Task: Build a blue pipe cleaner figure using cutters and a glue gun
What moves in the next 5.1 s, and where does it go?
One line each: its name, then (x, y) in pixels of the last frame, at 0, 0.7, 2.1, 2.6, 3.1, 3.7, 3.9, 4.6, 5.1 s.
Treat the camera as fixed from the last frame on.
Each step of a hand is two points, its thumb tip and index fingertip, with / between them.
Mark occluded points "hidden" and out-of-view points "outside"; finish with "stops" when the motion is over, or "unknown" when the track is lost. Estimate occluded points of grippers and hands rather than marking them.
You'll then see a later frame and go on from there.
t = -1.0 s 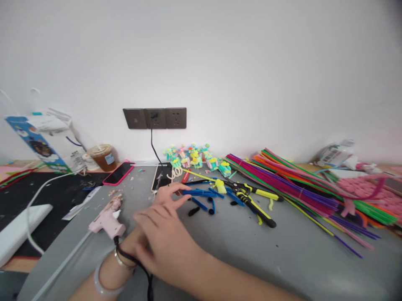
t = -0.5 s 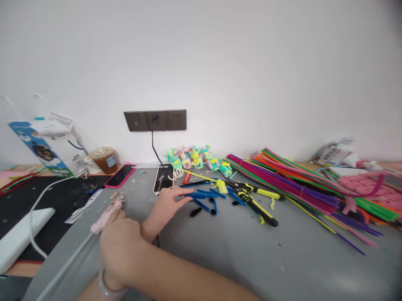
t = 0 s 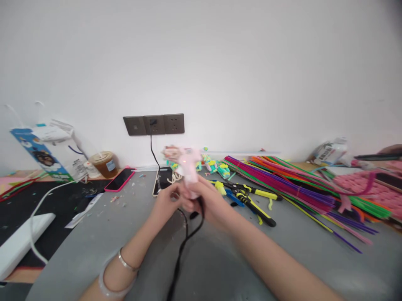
pink hot glue gun: (187, 163) (218, 191) (219, 191) (220, 190) (223, 188) (225, 186) (226, 185) (222, 189) (224, 187)
blue pipe cleaner bundle: (190, 193) (185, 189) (184, 189) (183, 188) stops
right hand: (183, 184)/(188, 189) (219, 197)/(207, 204) (219, 199)/(211, 211) (221, 197)/(214, 210) (224, 196)/(216, 209) (223, 194)/(218, 207) (226, 193)/(216, 201) (222, 198)/(217, 208) (223, 194)/(221, 209)

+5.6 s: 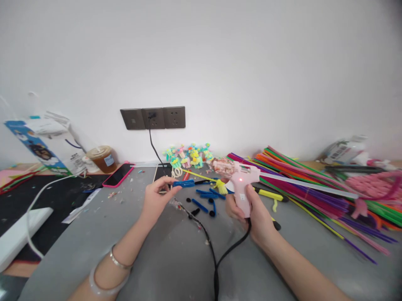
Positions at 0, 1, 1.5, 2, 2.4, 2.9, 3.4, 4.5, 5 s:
pink hot glue gun: (240, 179) (185, 151) (100, 210) (114, 214) stops
blue pipe cleaner bundle: (183, 183) (194, 193) (200, 199) (194, 191) (189, 184) (190, 188) (196, 196) (194, 195) (193, 194)
short blue pipe cleaner piece: (200, 206) (200, 206) (200, 206) (197, 205) (195, 204) (212, 181) (200, 190) (198, 193) hidden
right hand: (245, 181)/(226, 194) (183, 169)/(193, 151) (116, 220)/(113, 195) (166, 205)/(162, 202) (203, 204)/(201, 206) (212, 185)/(214, 190) (200, 193)/(204, 198) stops

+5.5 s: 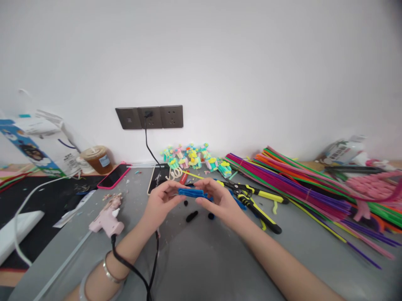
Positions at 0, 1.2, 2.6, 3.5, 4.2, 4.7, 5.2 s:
left hand: (186, 195)/(184, 190) (190, 203)/(191, 199) (186, 194)/(186, 187) (184, 199)/(185, 196) (183, 202)/(186, 199) (183, 202)/(187, 201) (183, 204)/(188, 203)
right hand: (195, 199)/(195, 187) (197, 197)/(197, 203) (200, 194)/(200, 192) (203, 198)/(203, 197) (199, 201)/(199, 197) (200, 201)/(197, 202) (200, 205)/(199, 204)

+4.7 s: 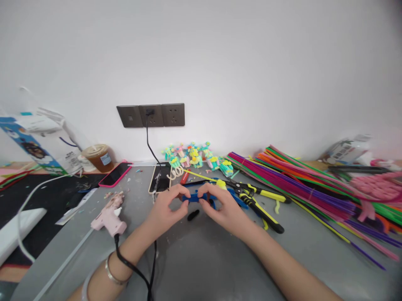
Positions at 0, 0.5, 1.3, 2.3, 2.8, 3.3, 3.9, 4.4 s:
left hand: (184, 201)/(188, 200) (185, 203)/(190, 202) (186, 195)/(187, 193) (189, 201)/(190, 196) (188, 204)/(191, 204) (187, 197)/(182, 194) (189, 192)/(186, 193) (191, 194)/(185, 195)
right hand: (202, 200)/(199, 200) (202, 204)/(200, 203) (203, 196)/(205, 193) (200, 196)/(204, 193) (198, 197)/(199, 194) (200, 196)/(198, 192) (201, 194)/(204, 193) (199, 196)/(204, 196)

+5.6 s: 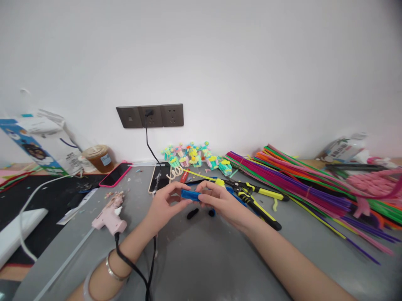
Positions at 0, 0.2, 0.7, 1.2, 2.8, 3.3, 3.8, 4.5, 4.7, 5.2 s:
pink hot glue gun: (109, 216) (109, 216) (109, 216) (109, 216) (109, 216) (105, 210) (194, 166) (218, 194) stops
blue pipe cleaner bundle: (190, 195) (190, 195) (192, 191) (195, 188) hidden (194, 195) (188, 191) (179, 185) stops
left hand: (192, 201)/(190, 191) (191, 199)/(190, 192) (185, 192)/(188, 191) (180, 185)/(184, 189) unknown
right hand: (196, 195)/(198, 194) (196, 195)/(197, 195) (199, 187)/(197, 189) (201, 187)/(203, 190) (163, 213)/(155, 208) (108, 225)/(110, 206) (188, 174)/(180, 178) (215, 201)/(208, 209) stops

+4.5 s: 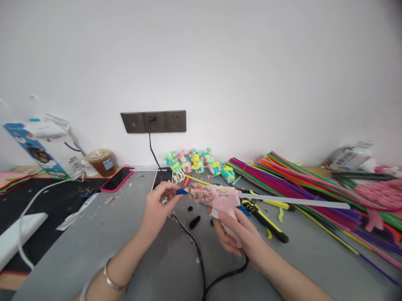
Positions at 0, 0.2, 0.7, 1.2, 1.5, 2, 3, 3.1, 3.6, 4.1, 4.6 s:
pink hot glue gun: (222, 202) (219, 203) (220, 202) (223, 200) (226, 198) (227, 196) (227, 197) (225, 200) (225, 198) (227, 194) (237, 194)
right hand: (219, 210)/(211, 218) (216, 211)/(211, 220) (216, 210)/(213, 220) (218, 207)/(215, 217) (219, 205)/(220, 217) (220, 202)/(222, 216) (218, 205)/(222, 221) (216, 208)/(222, 224) (217, 207)/(223, 223) (218, 201)/(226, 216) (230, 203)/(219, 208)

